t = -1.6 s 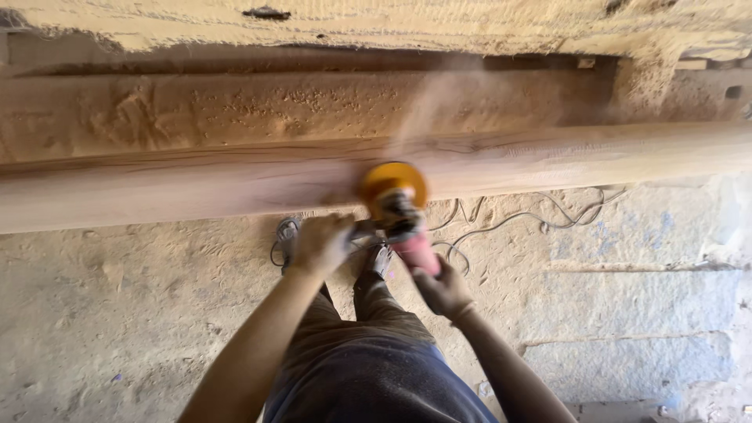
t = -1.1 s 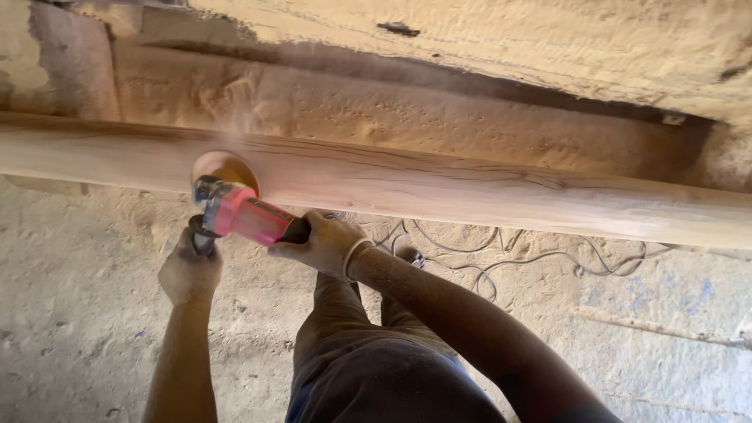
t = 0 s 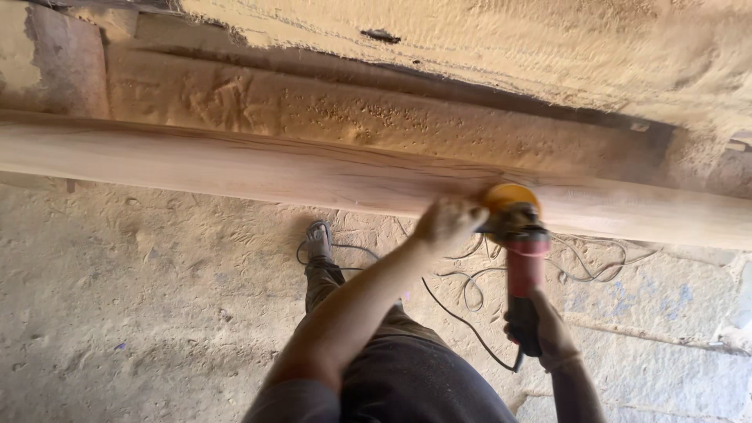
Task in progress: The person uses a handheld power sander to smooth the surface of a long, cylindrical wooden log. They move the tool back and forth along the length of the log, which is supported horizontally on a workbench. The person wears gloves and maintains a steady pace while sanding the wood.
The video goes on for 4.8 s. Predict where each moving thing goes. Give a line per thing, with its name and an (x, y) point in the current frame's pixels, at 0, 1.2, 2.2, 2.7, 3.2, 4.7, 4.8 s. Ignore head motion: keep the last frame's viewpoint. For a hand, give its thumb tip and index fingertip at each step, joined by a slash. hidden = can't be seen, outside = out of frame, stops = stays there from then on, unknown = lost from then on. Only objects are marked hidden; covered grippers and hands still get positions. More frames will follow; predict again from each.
red and black power sander with orange disc: (524, 256) (485, 253) (234, 182) (568, 238) (459, 241) (738, 296) outside
left hand: (472, 209)/(468, 211) (433, 216)/(431, 220) (161, 184)/(161, 187) (506, 191)/(497, 193) (392, 220)/(404, 212) (671, 244)/(657, 247) (681, 247)/(672, 244)
right hand: (534, 287)/(512, 301) (498, 287)/(485, 294) (250, 200)/(256, 207) (592, 289)/(560, 291) (494, 297)/(479, 282) (751, 325)/(715, 337) outside/(723, 337)

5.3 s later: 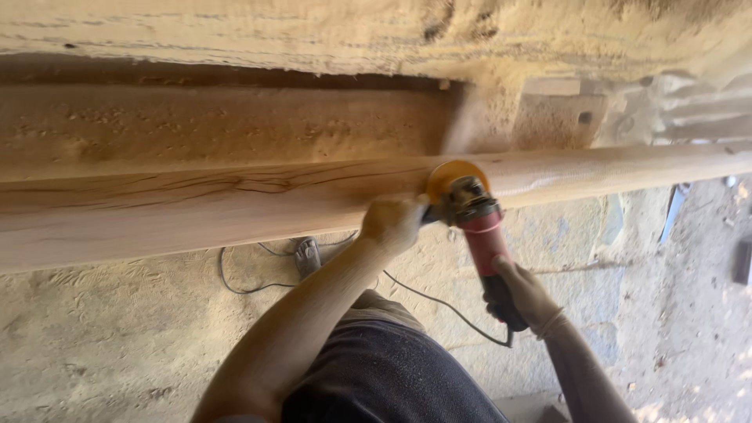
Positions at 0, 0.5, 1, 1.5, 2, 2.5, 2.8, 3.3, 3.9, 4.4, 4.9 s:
red and black power sander with orange disc: (482, 233) (350, 197) (497, 200) (633, 199) (479, 189) (273, 194) (355, 181) (613, 188) (336, 178) (246, 211) (464, 208)
left hand: (420, 206)/(415, 208) (274, 212)/(268, 202) (418, 195)/(420, 189) (553, 166)/(554, 159) (399, 193)/(393, 189) (194, 220)/(185, 213) (273, 192)/(261, 194) (533, 161)/(532, 160) (265, 195)/(257, 195) (171, 244)/(159, 250) (385, 201)/(391, 190)
right hand: (498, 259)/(488, 277) (386, 230)/(378, 232) (541, 236)/(518, 243) (669, 224)/(630, 237) (533, 213)/(507, 235) (333, 213)/(314, 224) (416, 200)/(388, 228) (662, 215)/(614, 225) (402, 188)/(371, 219) (317, 219)/(288, 241) (511, 243)/(479, 254)

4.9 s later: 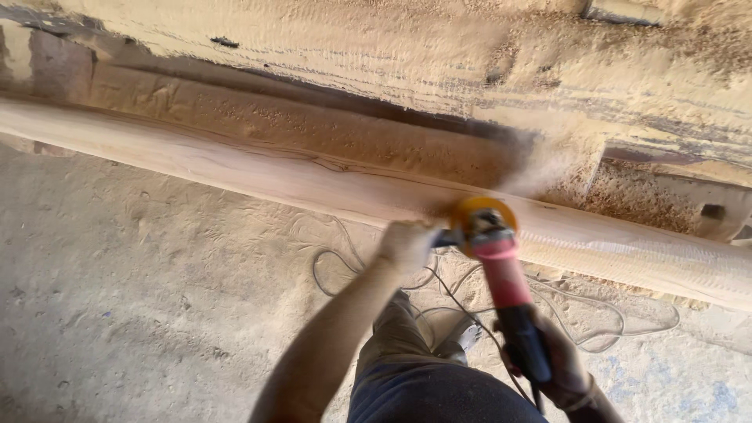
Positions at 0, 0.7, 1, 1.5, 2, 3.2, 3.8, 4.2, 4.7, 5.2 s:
red and black power sander with orange disc: (499, 266) (370, 250) (378, 264) (476, 302) (552, 338) (426, 265) (498, 278) (674, 336) outside (513, 254)
left hand: (427, 234)/(437, 228) (332, 257)/(323, 257) (333, 270)/(331, 269) (417, 295)/(424, 281) (492, 300)/(494, 294) (382, 263)/(374, 261) (435, 266)/(437, 257) (602, 284)/(594, 283) (679, 291)/(669, 286) (450, 253)/(450, 241)
right hand: (535, 314)/(502, 318) (394, 289)/(404, 270) (404, 305)/(417, 281) (491, 346)/(502, 330) (563, 378)/(560, 364) (450, 301)/(456, 296) (520, 318)/(513, 315) (700, 383)/(666, 381) outside/(739, 404) (558, 298)/(538, 283)

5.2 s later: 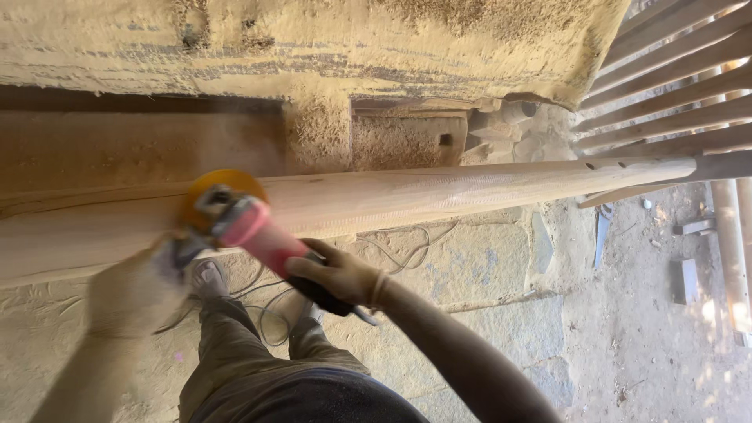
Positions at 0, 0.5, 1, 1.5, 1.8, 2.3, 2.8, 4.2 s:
red and black power sander with orange disc: (256, 233) (410, 221) (513, 203) (304, 209) (156, 210) (483, 210) (420, 219) (341, 255)
left hand: (187, 260)/(186, 245) (339, 211)/(336, 205) (445, 187)/(445, 181) (223, 224)/(222, 218) (78, 242)/(77, 238) (416, 194)/(412, 189) (351, 207)/(354, 199) (270, 246)/(271, 229)
right hand: (296, 263)/(297, 249) (435, 248)/(422, 241) (535, 223)/(516, 249) (332, 234)/(325, 239) (196, 232)/(198, 248) (516, 243)/(485, 255) (454, 253)/(426, 260) (354, 284)/(350, 284)

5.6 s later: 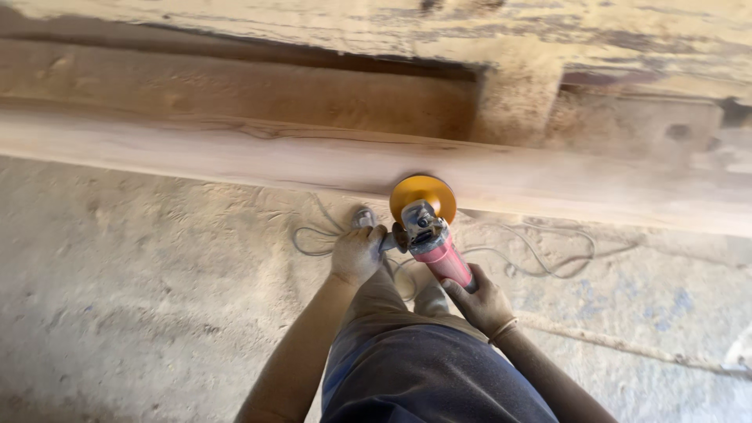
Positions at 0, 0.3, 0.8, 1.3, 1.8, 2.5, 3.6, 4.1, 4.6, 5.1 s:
red and black power sander with orange disc: (436, 249) (484, 263) (559, 278) (628, 280) (419, 223) (589, 269) (218, 164) (367, 164) (536, 195) (229, 145)
left hand: (380, 246)/(384, 233) (424, 249)/(427, 239) (503, 249)/(510, 238) (575, 235)/(577, 233) (373, 227)/(370, 221) (524, 233)/(527, 226) (176, 192)/(172, 205) (312, 161)/(309, 165) (455, 173)/(456, 169) (181, 161)/(183, 167)
right hand: (445, 284)/(462, 268) (490, 298)/(501, 287) (560, 309)/(557, 301) (621, 308)/(593, 307) (445, 261)/(461, 254) (601, 308)/(585, 304) (248, 178)/(259, 172) (406, 204)/(396, 223) (546, 230)/(507, 249) (264, 154)/(266, 180)

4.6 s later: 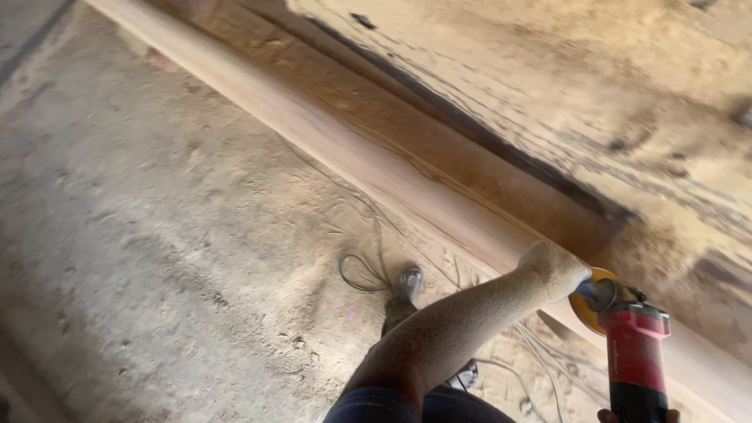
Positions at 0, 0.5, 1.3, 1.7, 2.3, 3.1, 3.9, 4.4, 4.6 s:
red and black power sander with orange disc: (632, 341) (383, 162) (527, 297) (593, 366) (375, 216) (530, 338) (444, 292) (579, 402) (617, 417)
left hand: (559, 281)/(560, 278) (333, 152)/(331, 156) (467, 258)/(479, 248) (537, 296)/(541, 296) (338, 227)/(335, 223) (477, 291)/(487, 284) (408, 271)/(404, 267) (538, 338)/(542, 337) (572, 345)/(585, 345)
right hand: (630, 378)/(578, 373) (418, 186)/(400, 203) (553, 363)/(522, 355) (587, 411)/(558, 405) (395, 257)/(412, 251) (521, 371)/(517, 364) (454, 340)/(478, 320) outside/(550, 420) outside

